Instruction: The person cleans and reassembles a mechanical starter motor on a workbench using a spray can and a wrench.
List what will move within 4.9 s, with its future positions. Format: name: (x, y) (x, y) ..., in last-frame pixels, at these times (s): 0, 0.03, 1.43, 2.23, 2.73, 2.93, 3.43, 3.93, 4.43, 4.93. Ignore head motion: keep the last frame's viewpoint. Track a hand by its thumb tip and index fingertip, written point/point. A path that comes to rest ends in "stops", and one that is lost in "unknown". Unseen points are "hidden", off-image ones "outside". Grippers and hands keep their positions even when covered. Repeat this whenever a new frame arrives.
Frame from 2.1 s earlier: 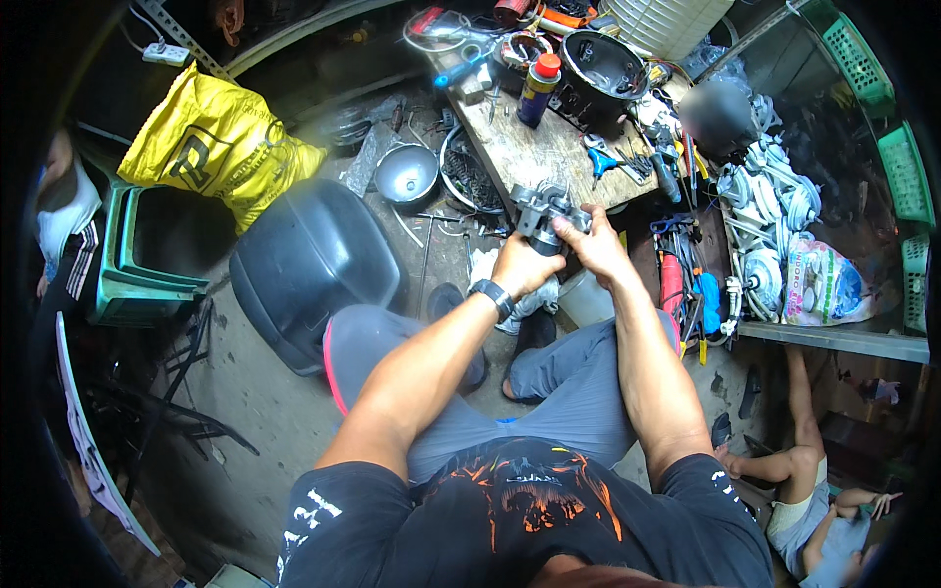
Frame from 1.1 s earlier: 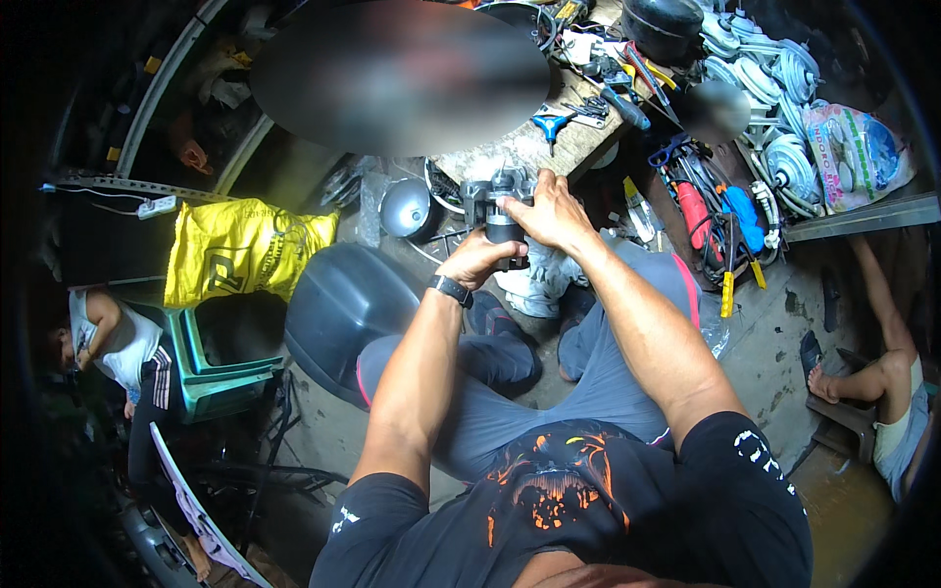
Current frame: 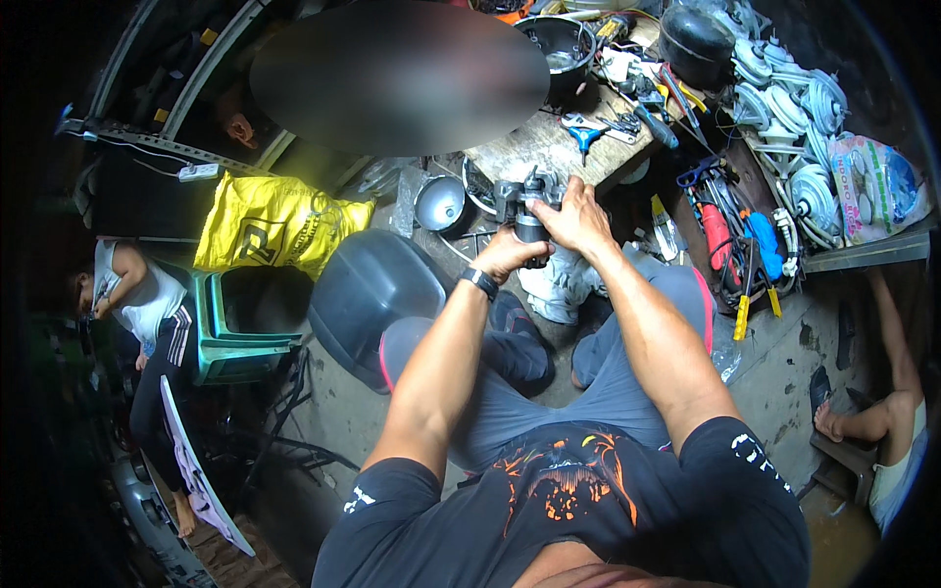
metal starter motor: (528, 204) (527, 205) (539, 197) (539, 180) (530, 193) stops
blue and yellow spray can: (496, 103) (496, 103) (496, 103) (500, 88) (616, 184) (581, 234) (601, 214) (599, 204) (579, 220) (578, 216)
red spray can cap: (483, 76) (483, 76) (483, 76) (487, 62) (623, 132) (556, 183) (452, 137) (494, 139) stops
left hand: (550, 247)/(546, 241) (552, 245)/(545, 239) (566, 229)/(561, 220) (563, 209)/(520, 184) (530, 224)/(501, 207) (551, 195)/(540, 167) (471, 135)/(458, 124) (483, 182)/(466, 170) (531, 231)/(508, 205) (540, 226)/(499, 204)
right hand: (530, 205)/(575, 183) (530, 206)/(575, 183) (546, 185)/(583, 164) (493, 93)/(522, 65) (596, 189)/(612, 140) (572, 242)/(567, 183) (583, 191)/(587, 165) (571, 186)/(589, 170) (545, 208)/(569, 185) (560, 196)/(573, 188)

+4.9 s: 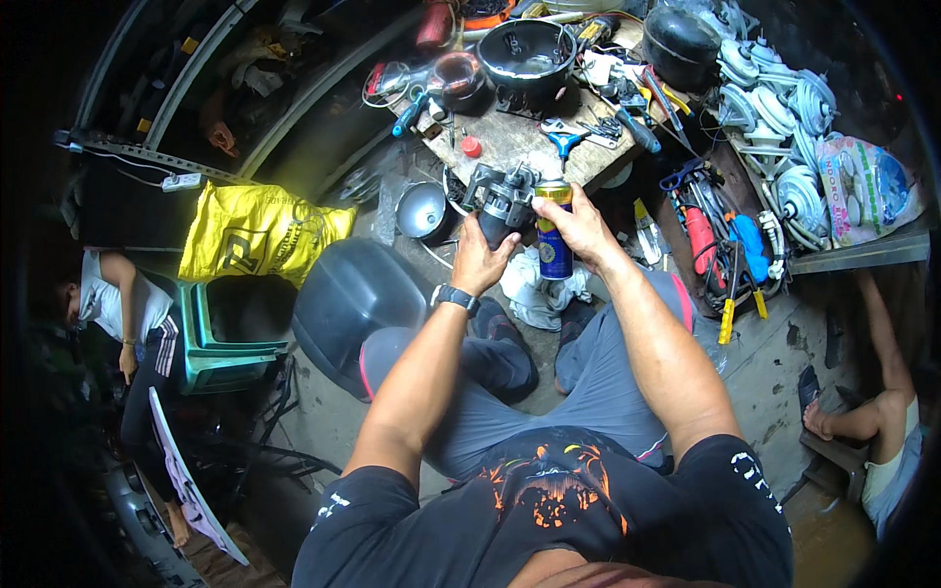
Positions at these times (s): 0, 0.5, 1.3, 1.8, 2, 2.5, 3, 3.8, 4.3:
blue and yellow spray can: (554, 225) (558, 232) (546, 231) (556, 226) (568, 228) (596, 198) (558, 189) (552, 186) (546, 183)
left hand: (516, 235)/(475, 213) (516, 237)/(469, 214) (505, 235)/(478, 211) (508, 233)/(491, 212) (506, 236)/(497, 214) (514, 229)/(479, 197) (510, 225)/(478, 186) (507, 224)/(482, 186) unknown
right hand: (535, 204)/(549, 195) (528, 214)/(554, 199) (526, 217)/(551, 193) (531, 212)/(559, 192) (536, 210)/(554, 189) (570, 190)/(565, 141) (558, 206)/(526, 166) stops

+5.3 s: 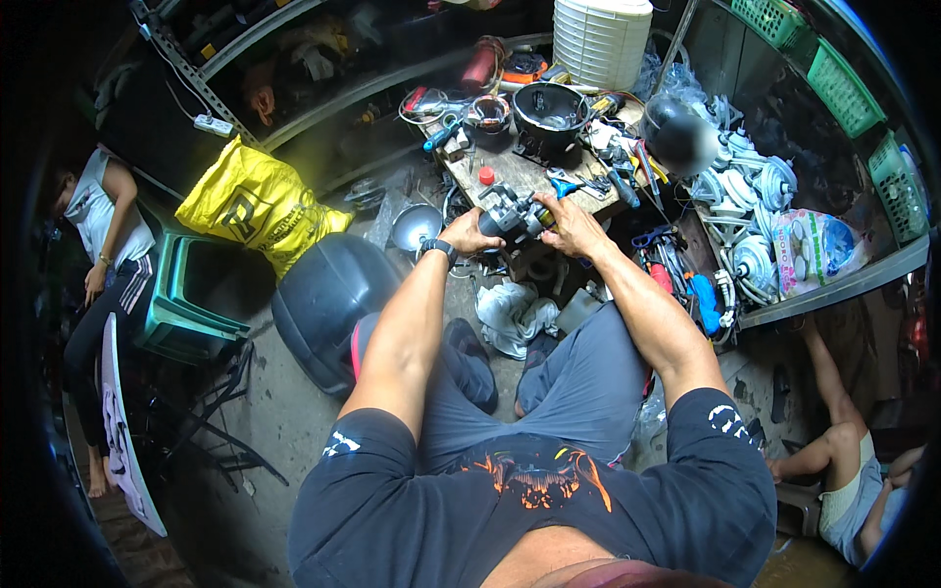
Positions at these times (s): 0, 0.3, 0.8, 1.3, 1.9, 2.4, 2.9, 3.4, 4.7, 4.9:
blue and yellow spray can: (547, 218) (542, 216) (543, 216) (573, 204) (595, 227) (576, 229) (554, 214) (540, 231) (493, 142) (493, 142)
red spray can cap: (487, 175) (487, 175) (487, 175) (487, 175) (487, 175) (478, 172) (538, 184) (518, 202) (492, 120) (492, 120)
left hand: (498, 245)/(485, 210) (498, 245)/(484, 211) (499, 245)/(485, 210) (499, 245)/(483, 209) (501, 250)/(469, 210) (485, 181)/(481, 165) (534, 183)/(532, 173) (512, 203)/(511, 184) (526, 241)/(488, 186) (516, 231)/(479, 191)
right hand: (543, 236)/(533, 196) (540, 235)/(531, 197) (543, 236)/(535, 198) (573, 215)/(586, 166) (578, 210)/(612, 186) (560, 222)/(587, 195) (538, 229)/(563, 191) (519, 241)/(535, 205) (531, 242)/(554, 228) (505, 266)/(529, 254)

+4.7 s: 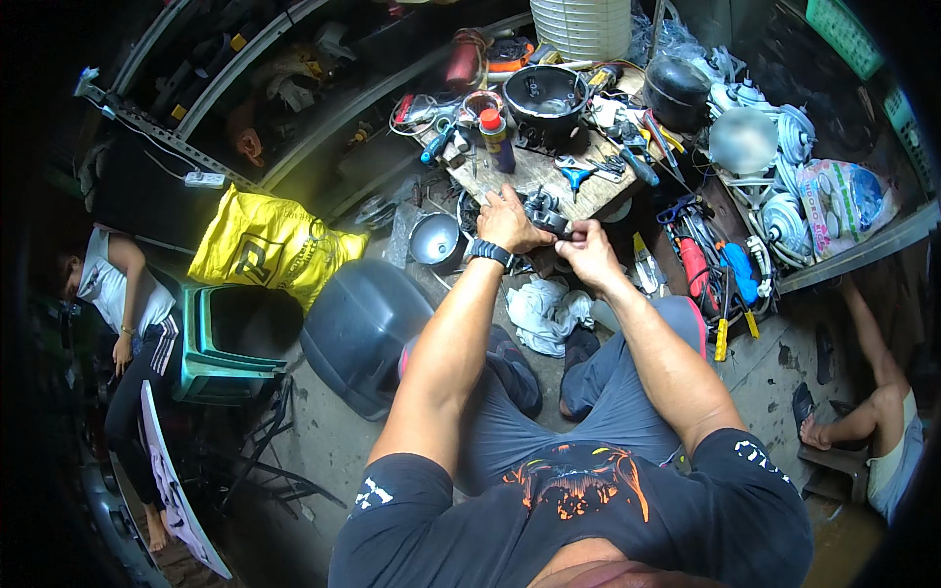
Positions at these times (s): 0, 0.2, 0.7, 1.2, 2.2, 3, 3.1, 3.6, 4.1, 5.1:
metal starter motor: (541, 216) (539, 219) (532, 227) (541, 217) (516, 219) (503, 220) (513, 215) (518, 212) (491, 195) (477, 207)
left hand: (553, 239)/(504, 187) (541, 230)/(496, 193) (536, 257)/(493, 207) (537, 257)/(502, 196) (499, 247)/(501, 199) (459, 252)/(489, 197) (454, 256)/(495, 199) (512, 218)/(524, 199) (503, 201)/(499, 189) (488, 196)/(485, 189)
right hand: (559, 240)/(580, 220) (535, 268)/(559, 250) (505, 282)/(516, 247) (529, 276)/(532, 238) (549, 253)/(521, 252) (526, 274)/(503, 257) (528, 268)/(519, 239) (560, 220)/(539, 244) (536, 240)/(552, 195) (524, 229)/(531, 181)

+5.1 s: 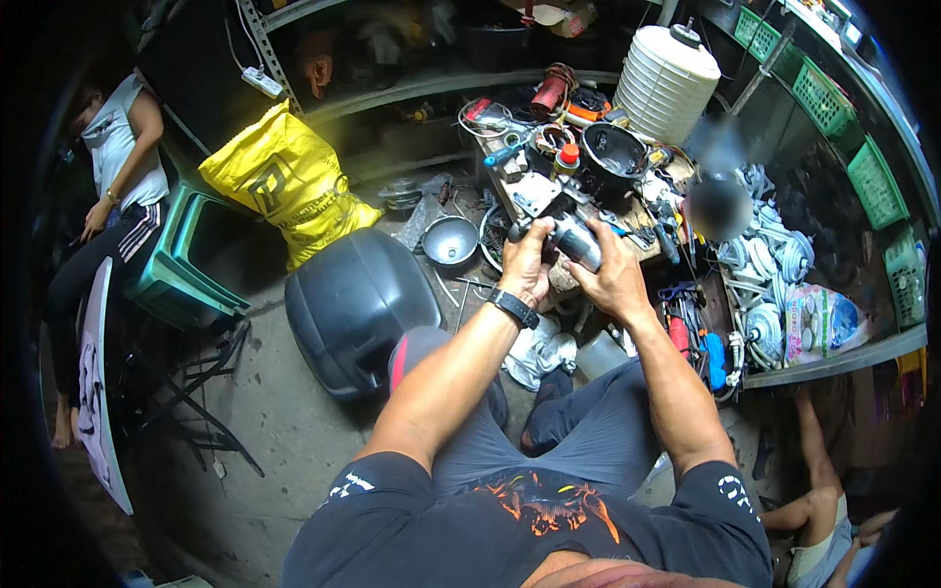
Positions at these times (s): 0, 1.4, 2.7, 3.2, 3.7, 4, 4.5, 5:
metal starter motor: (556, 223) (574, 258) (564, 263) (569, 263) (567, 263) (567, 263) (569, 267) (573, 277)
left hand: (549, 218)/(544, 212) (555, 241)/(561, 251) (559, 246)/(554, 260) (560, 247)/(554, 259) (558, 241)/(555, 257) (558, 241)/(555, 261) (564, 253)/(543, 266) (569, 278)/(550, 285)
right hand: (570, 259)/(589, 221) (585, 272)/(597, 242) (576, 285)/(591, 257) (579, 281)/(595, 260) (589, 270)/(589, 268) (574, 294)/(592, 256) (577, 305)/(596, 264) (583, 311)/(596, 273)

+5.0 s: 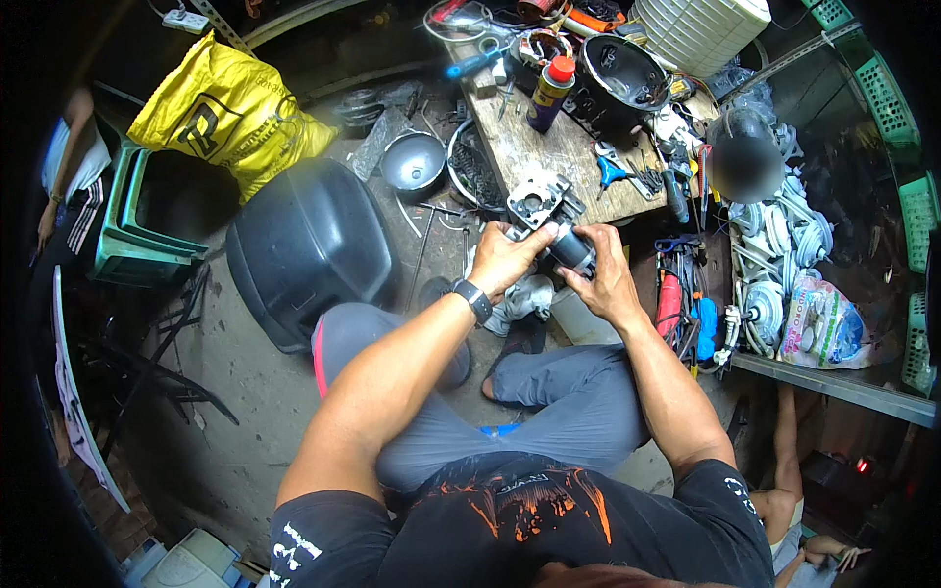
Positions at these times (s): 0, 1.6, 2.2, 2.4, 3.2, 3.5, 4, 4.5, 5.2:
metal starter motor: (553, 225) (542, 222) (542, 222) (548, 223) (540, 221) stops
left hand: (548, 228)/(525, 228) (542, 221)/(526, 224) (536, 222)/(496, 214) (537, 220)/(520, 223) (530, 212)/(519, 223) (530, 213)/(520, 227) (525, 210)/(518, 219) stops
right hand: (561, 269)/(582, 225) (605, 227)/(573, 240) (554, 271)/(580, 226) (583, 241)/(570, 239) (581, 227)/(554, 244) (547, 272)/(573, 232) (568, 274)/(555, 246) (586, 230)/(583, 234) (560, 243)/(571, 230)

